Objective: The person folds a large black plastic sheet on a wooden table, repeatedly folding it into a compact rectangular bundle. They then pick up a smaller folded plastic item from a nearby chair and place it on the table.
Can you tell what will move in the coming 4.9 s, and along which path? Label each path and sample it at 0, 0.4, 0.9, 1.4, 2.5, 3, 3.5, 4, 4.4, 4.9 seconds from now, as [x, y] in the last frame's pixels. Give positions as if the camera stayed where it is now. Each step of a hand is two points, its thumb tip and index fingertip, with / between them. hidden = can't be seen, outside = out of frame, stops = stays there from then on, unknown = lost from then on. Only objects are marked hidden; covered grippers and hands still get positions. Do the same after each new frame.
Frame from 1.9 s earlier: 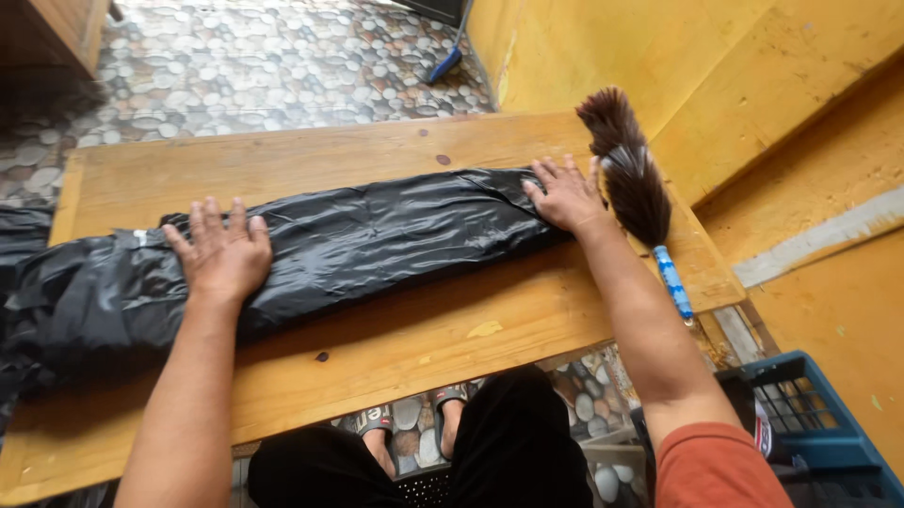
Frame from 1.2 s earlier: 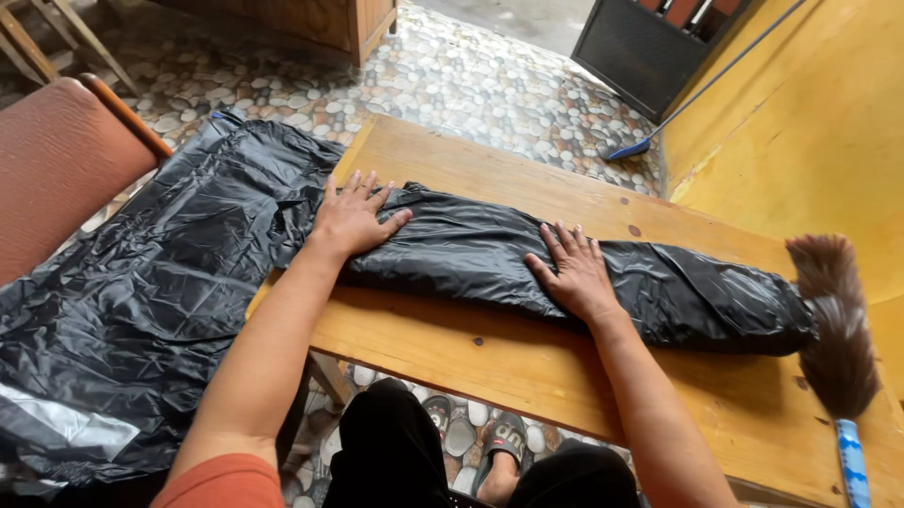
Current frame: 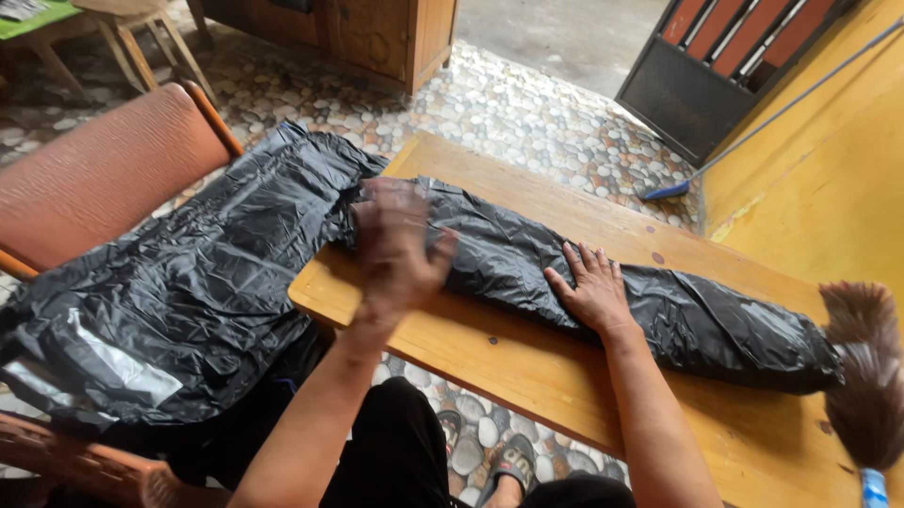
folded black plastic sheet: [551, 278] [540, 264] [544, 270] [555, 270] [578, 278] [582, 281] [583, 282] [593, 282] [605, 287] [603, 285]
left hand: [442, 232]/[406, 191] [481, 245]/[463, 218] [431, 231]/[416, 199] [373, 219]/[325, 202] [391, 224]/[403, 186] [404, 234]/[420, 223] [398, 201]/[385, 221] [417, 232]/[405, 204] [436, 239]/[435, 207] [446, 244]/[454, 232]
right hand: [547, 269]/[565, 245] [545, 259]/[562, 242] [462, 246]/[462, 225] [453, 249]/[457, 233] [408, 234]/[425, 214] [428, 238]/[434, 198] [425, 241]/[425, 216] [426, 240]/[429, 219] [450, 233]/[461, 216] [462, 194]/[457, 221]

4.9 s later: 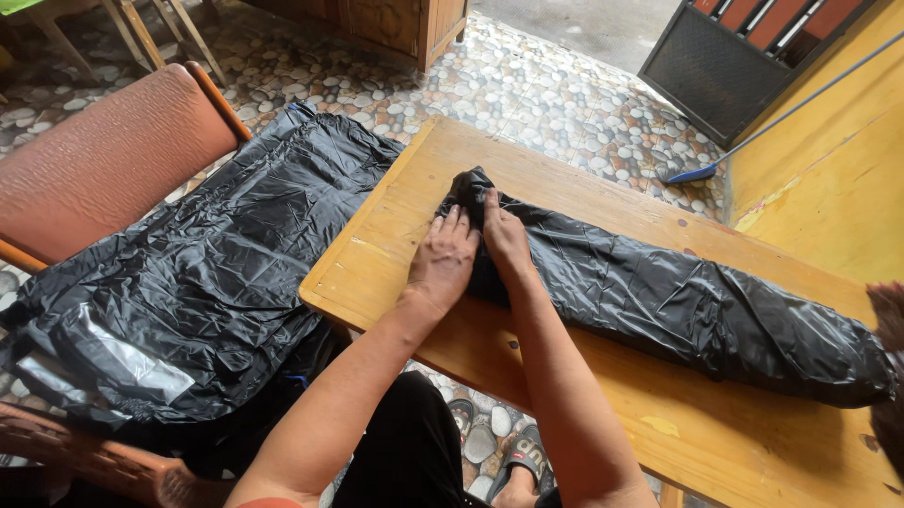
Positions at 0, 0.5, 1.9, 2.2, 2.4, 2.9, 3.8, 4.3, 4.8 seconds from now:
folded black plastic sheet: [636, 292] [632, 294] [623, 294] [638, 288] [632, 292] [639, 295] [670, 307] [672, 308] [679, 311]
left hand: [466, 244]/[475, 231] [476, 233]/[487, 200] [495, 232]/[490, 209] [494, 234]/[494, 208] [491, 232]/[492, 207] [481, 239]/[444, 239] [519, 267]/[530, 227] [530, 272]/[538, 255] [533, 226]/[534, 195]
right hand: [485, 191]/[477, 219] [490, 208]/[500, 209] [750, 314]/[768, 301] [578, 231]/[570, 214] [503, 243]/[491, 210] [501, 250]/[488, 217] [538, 220]/[531, 207] [559, 204]/[561, 177] [530, 220]/[531, 200]

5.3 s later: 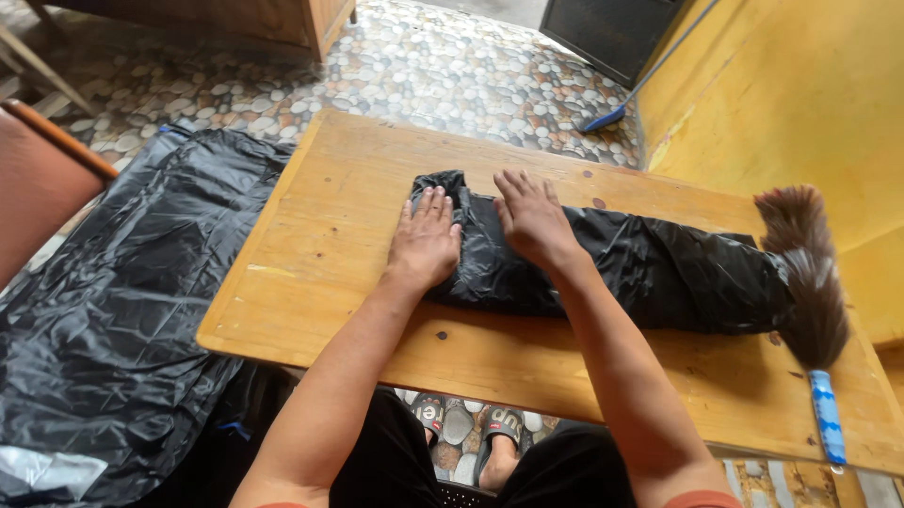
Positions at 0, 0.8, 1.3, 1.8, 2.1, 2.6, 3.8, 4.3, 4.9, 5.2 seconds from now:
folded black plastic sheet: [590, 262] [594, 262] [601, 264] [624, 273] [622, 269] [619, 266] [615, 270] [604, 273] [599, 275] [595, 278]
left hand: [460, 228]/[449, 202] [450, 233]/[442, 196] [446, 265]/[406, 251] [487, 262]/[485, 244] [513, 295]/[510, 249] [518, 304]/[523, 259] [565, 265]/[522, 211] [556, 265]/[517, 209] stops
right hand: [494, 207]/[492, 180] [465, 258]/[448, 220] [466, 255]/[449, 224] [491, 197]/[483, 215] [506, 201]/[501, 207] [512, 203]/[513, 169] [601, 245]/[605, 224] [667, 256]/[662, 231] [742, 290]/[777, 280] [722, 296]/[755, 303]

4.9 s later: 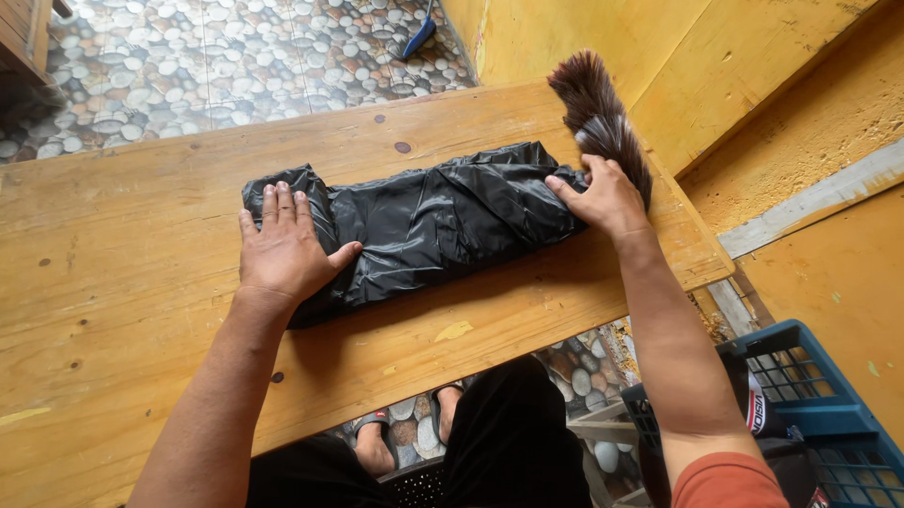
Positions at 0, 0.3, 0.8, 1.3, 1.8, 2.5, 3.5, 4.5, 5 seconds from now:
folded black plastic sheet: [421, 226] [417, 231] [419, 230] [399, 231] [405, 232] [402, 229] stops
left hand: [362, 244]/[301, 197] [363, 245]/[302, 197] [365, 246]/[304, 196] [367, 248]/[305, 196] [366, 247]/[304, 196] [365, 246]/[305, 192] [368, 247]/[307, 193] [359, 248]/[354, 181] [359, 254]/[419, 234]
right hand: [551, 184]/[579, 158] [535, 198]/[569, 188] [532, 191]/[542, 186] [532, 187]/[531, 177] [494, 190]/[527, 179] [478, 196]/[507, 166] [496, 209]/[543, 153] [497, 212]/[498, 178] [487, 194]/[495, 183]

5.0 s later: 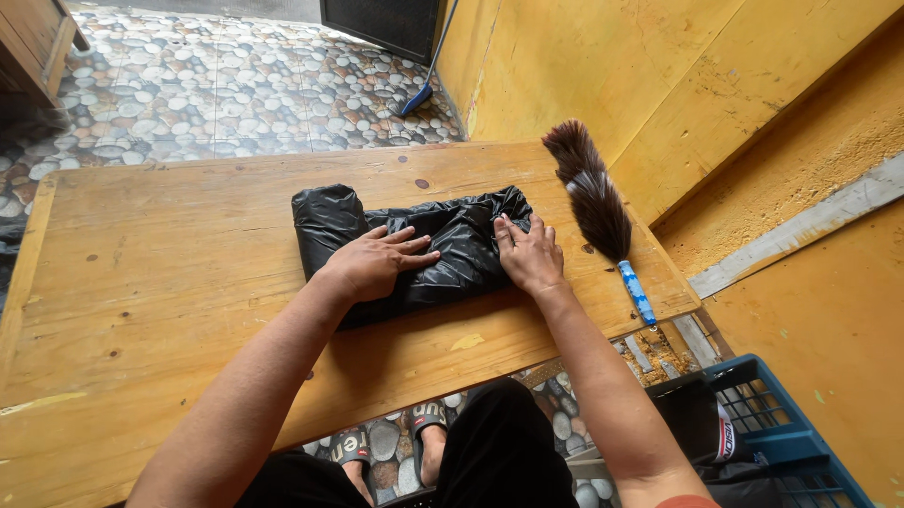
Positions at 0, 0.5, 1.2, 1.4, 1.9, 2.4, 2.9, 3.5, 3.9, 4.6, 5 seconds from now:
folded black plastic sheet: [418, 254] [418, 253] [416, 254] [404, 255] [404, 258] [402, 258] [404, 259] [396, 261] [389, 263] [386, 261] [382, 254]
left hand: [386, 270]/[439, 256] [389, 272]/[439, 257] [394, 275]/[439, 259] [394, 275]/[438, 260] [394, 276]/[438, 260] [391, 278]/[436, 261] [389, 278]/[436, 261] [395, 277]/[430, 268] [398, 283]/[425, 273] [341, 240]/[275, 205] [356, 239]/[301, 231]
right hand: [498, 227]/[502, 220] [504, 219]/[505, 219] [506, 230]/[528, 207] [497, 229]/[494, 205] [460, 219]/[472, 222] [456, 234]/[450, 205] [453, 233]/[498, 216] [426, 230]/[436, 216] [417, 247]/[417, 221] [407, 251]/[451, 222] [398, 245]/[435, 208]

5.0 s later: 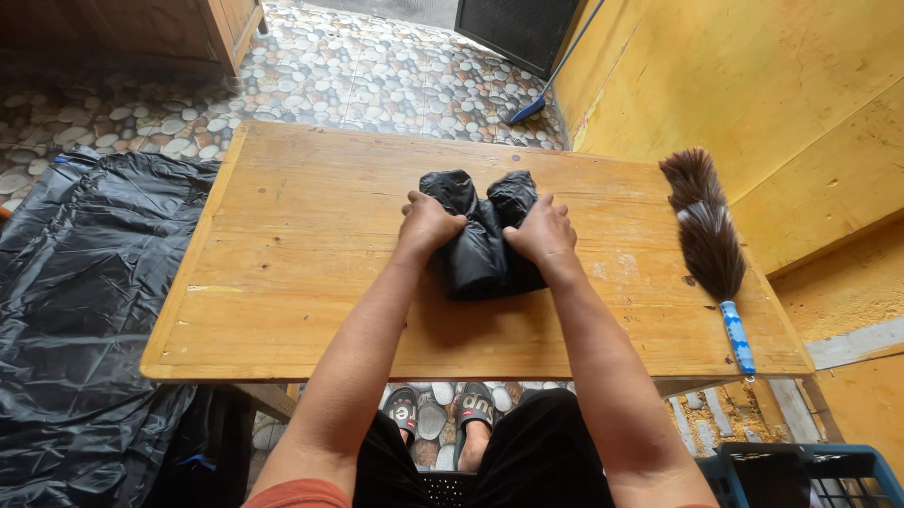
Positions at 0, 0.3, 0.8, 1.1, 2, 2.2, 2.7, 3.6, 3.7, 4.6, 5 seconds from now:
folded black plastic sheet: [484, 237] [486, 232] [483, 227] [501, 231] [491, 237] [496, 235] [497, 237] [496, 243] [499, 242] stops
left hand: [465, 219]/[419, 203] [474, 221]/[433, 208] [455, 201]/[436, 223] [483, 207]/[464, 174] [514, 198]/[479, 218] [514, 196]/[493, 208] [505, 206]/[486, 216] [503, 211]/[487, 215] [505, 211]/[490, 205] [504, 236]/[446, 210] [493, 242]/[444, 208]
right hand: [503, 230]/[543, 205] [488, 226]/[506, 190] [483, 278]/[489, 194] [507, 275]/[486, 215] [501, 253]/[515, 213] [519, 245]/[522, 213] [515, 194]/[538, 217] [509, 194]/[524, 214] [514, 199]/[525, 218] [524, 215]/[524, 215] [549, 212]/[569, 225]

